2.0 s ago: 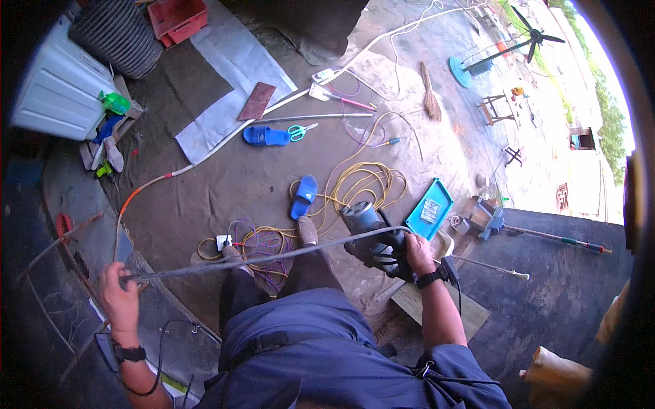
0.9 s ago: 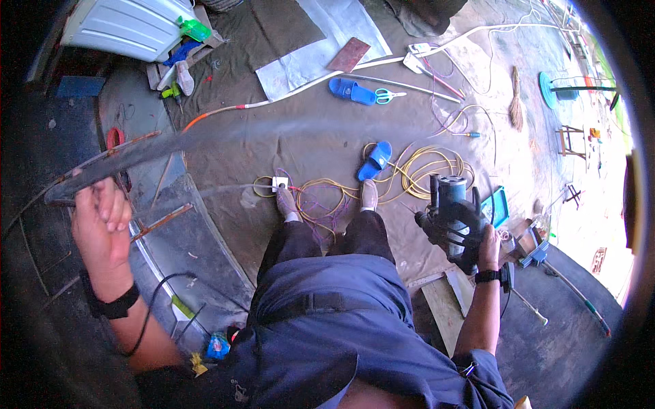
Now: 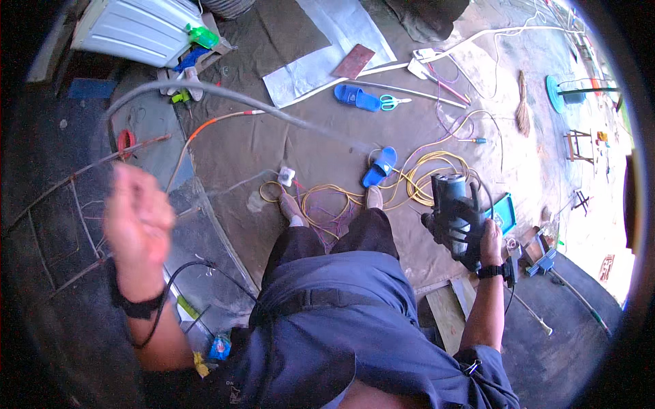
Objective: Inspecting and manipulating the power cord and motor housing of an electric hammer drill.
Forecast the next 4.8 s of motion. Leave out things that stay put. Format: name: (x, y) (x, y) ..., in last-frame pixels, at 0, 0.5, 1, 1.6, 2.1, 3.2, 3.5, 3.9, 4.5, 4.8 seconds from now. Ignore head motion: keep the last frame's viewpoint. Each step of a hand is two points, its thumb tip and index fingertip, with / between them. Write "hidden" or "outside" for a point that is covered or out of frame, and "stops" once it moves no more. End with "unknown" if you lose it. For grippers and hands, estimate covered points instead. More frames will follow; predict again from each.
blue and black electric hammer drill: (456, 218) (457, 214) (474, 215) (468, 211) (457, 208) (459, 250) (453, 256) (480, 252) (554, 222) (551, 199)
dark gray drill power cord: (194, 86) (229, 87) (251, 107) (188, 93) (267, 89) (455, 177) (478, 242) (517, 245) (556, 213) (549, 182)
left hand: (138, 166)/(158, 186) (150, 157)/(172, 178) (158, 187)/(182, 205) (66, 178)/(89, 190) (94, 125)/(108, 140) (352, 186)/(368, 157) (394, 196)/(424, 176) (445, 204)/(455, 202) (555, 215)/(553, 203) (552, 212)/(553, 195)
right hand: (490, 224)/(483, 232) (488, 217)/(479, 224) (500, 215)/(493, 224) (499, 217)/(492, 224) (482, 212)/(475, 215) (486, 274)/(475, 274) (484, 283)/(472, 284) (518, 274)/(508, 275) (558, 233)/(550, 241) (555, 204)/(551, 211)

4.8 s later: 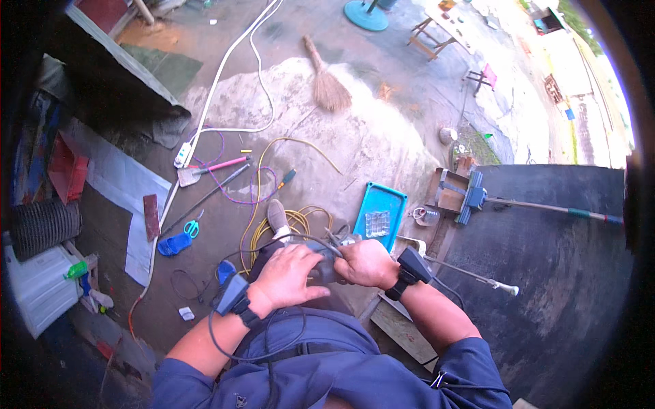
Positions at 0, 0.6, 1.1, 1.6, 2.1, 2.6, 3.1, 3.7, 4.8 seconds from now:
blue and black electric hammer drill: (323, 264) (312, 190) (316, 183) (308, 185) (301, 184) (312, 184) (315, 188) (297, 184) (306, 192)
dark gray drill power cord: (312, 239) (302, 179) (307, 168) (308, 175) (313, 177) (332, 185) (353, 204) (312, 191) (319, 206)
left hand: (324, 292)/(320, 261) (319, 215)/(314, 196) (324, 211)/(317, 191) (313, 208)/(305, 189) (269, 195)/(270, 187) (287, 202)/(289, 188) (317, 216)/(319, 217) (320, 237)/(313, 236) (308, 186)/(303, 185)
right hand: (338, 262)/(347, 264) (320, 194)/(327, 195) (326, 182)/(322, 172) (328, 193)/(319, 175) (339, 184)/(322, 169) (348, 183)/(335, 166) (349, 187)/(341, 172) (328, 193)/(313, 173) (327, 213)/(323, 186)

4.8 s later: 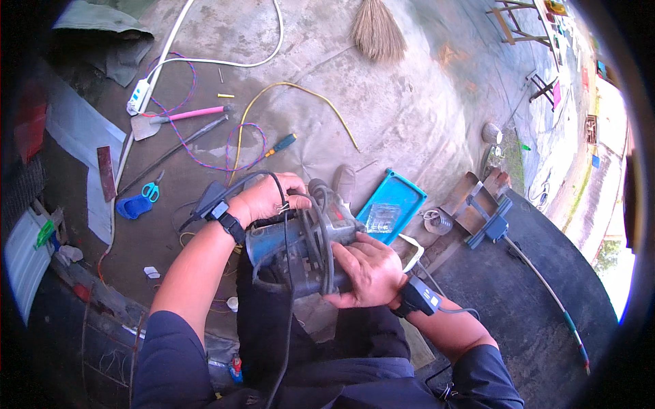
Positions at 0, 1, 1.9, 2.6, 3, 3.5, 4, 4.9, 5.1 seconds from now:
blue and black electric hammer drill: (304, 245) (311, 231) (306, 247) (303, 256) (325, 243) (323, 239) (313, 235) (322, 186) (309, 188)
dark gray drill power cord: (318, 245) (333, 234) (301, 265) (306, 258) (335, 247) (336, 254) (322, 254) (362, 194) (342, 197)
left hand: (309, 207)/(301, 198) (304, 264)/(305, 261) (295, 268)/(279, 255) (294, 222)/(280, 206) (316, 201)/(307, 197) (311, 209)/(311, 213) (307, 207)/(312, 217) (318, 269)/(322, 266) (329, 285)/(331, 277)
right hand: (330, 296)/(336, 244) (345, 281)/(355, 224) (310, 287)/(310, 240) (329, 295)/(329, 264) (364, 287)/(357, 252) (365, 282)/(353, 250) (354, 302)/(324, 258) (345, 238)/(374, 169) (334, 245)/(364, 171)

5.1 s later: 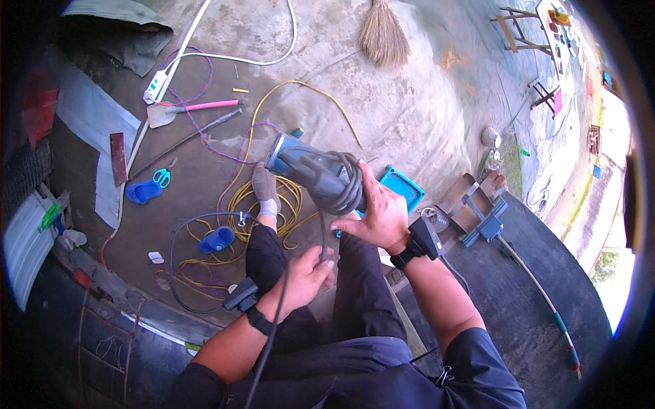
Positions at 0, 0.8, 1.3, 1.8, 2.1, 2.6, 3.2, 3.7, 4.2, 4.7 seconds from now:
blue and black electric hammer drill: (318, 174) (302, 180) (305, 186) (300, 191) (301, 191) (299, 196) (291, 194) (289, 198) (288, 196) (290, 189)
dark gray drill power cord: (346, 184) (328, 192) (330, 196) (326, 196) (325, 198) (323, 204) (311, 202) (308, 205) (308, 205) (309, 200)
left hand: (331, 262)/(333, 255) (343, 263)/(339, 251) (287, 243)/(279, 225) (292, 221)/(288, 203) (299, 223)/(297, 209) (310, 224)/(311, 217) (295, 221)/(291, 208) (291, 231)/(287, 210) (290, 226)/(288, 206) (290, 210)/(284, 193)
right hand: (337, 225)/(366, 161) (332, 222)/(346, 167) (336, 228)/(346, 172) (334, 232)/(343, 174) (334, 234)/(341, 177) (332, 241)/(336, 182) (319, 242)/(325, 186) (313, 247)/(320, 192) (311, 245)/(322, 191) (309, 238)/(326, 184)

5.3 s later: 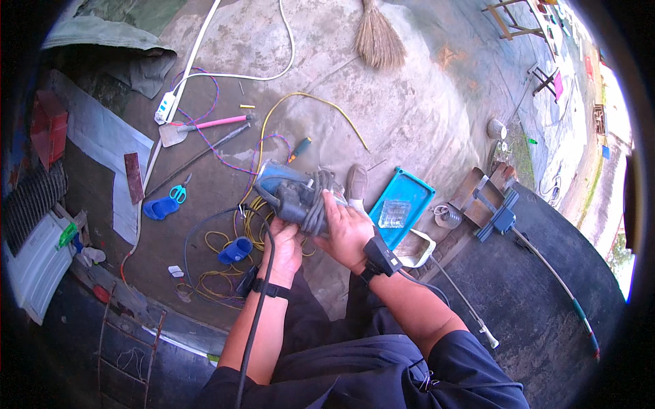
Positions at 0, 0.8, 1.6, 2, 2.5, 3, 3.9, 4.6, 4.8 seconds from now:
blue and black electric hammer drill: (298, 196) (299, 208) (310, 205) (312, 202) (310, 210) (306, 185) (454, 197) (471, 199) (488, 161)
dark gray drill power cord: (317, 204) (298, 211) (307, 206) (314, 204) (308, 217) (321, 194) (457, 211) (473, 211) (489, 179)
left hand: (300, 218)/(296, 204) (292, 190)/(292, 183) (296, 210)/(293, 193) (295, 169)/(288, 158) (278, 172)/(268, 157) (236, 256)/(233, 252) (258, 312)/(254, 302) (223, 192)/(224, 187) (176, 77)/(180, 80)
right hand: (322, 239)/(331, 190) (314, 235)/(311, 200) (319, 240)/(315, 199) (326, 238)/(323, 193) (327, 249)/(322, 208) (337, 220)/(335, 210) (459, 235)/(462, 223) (477, 241)/(482, 228) (493, 208)/(496, 198)

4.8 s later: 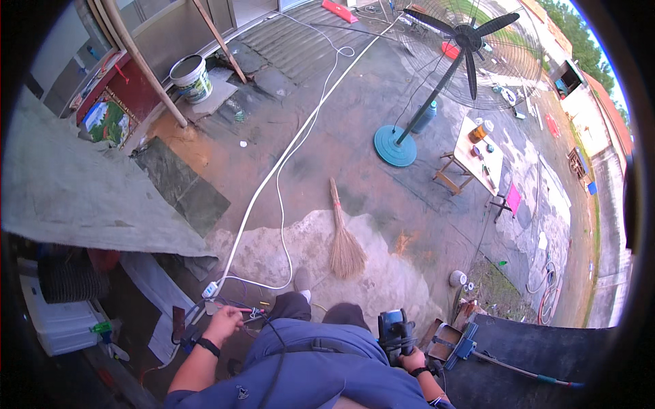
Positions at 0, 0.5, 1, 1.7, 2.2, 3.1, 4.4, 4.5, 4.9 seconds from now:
blue and black electric hammer drill: (396, 333) (379, 263) (361, 206) (343, 162) (345, 122) (333, 52) (293, 6) (287, 4) outside
dark gray drill power cord: (397, 343) (381, 272) (363, 214) (346, 168) (345, 126) (336, 53) (296, 6) (290, 3) outside
left hand: (240, 315)/(240, 313) (222, 258)/(221, 256) (215, 229)/(216, 230) (222, 133)/(221, 136) (248, 95)/(247, 98) (267, 57)/(266, 61) (253, 11)/(253, 14) (254, 7)/(255, 10) (254, 3)/(253, 6)
right hand: (399, 358)/(406, 351) (386, 289)/(394, 283) (366, 225)/(376, 225) (344, 174)/(354, 178) (345, 128)/(353, 131) (337, 53)/(343, 55) (300, 4)/(301, 5) (294, 2)/(295, 3) outside

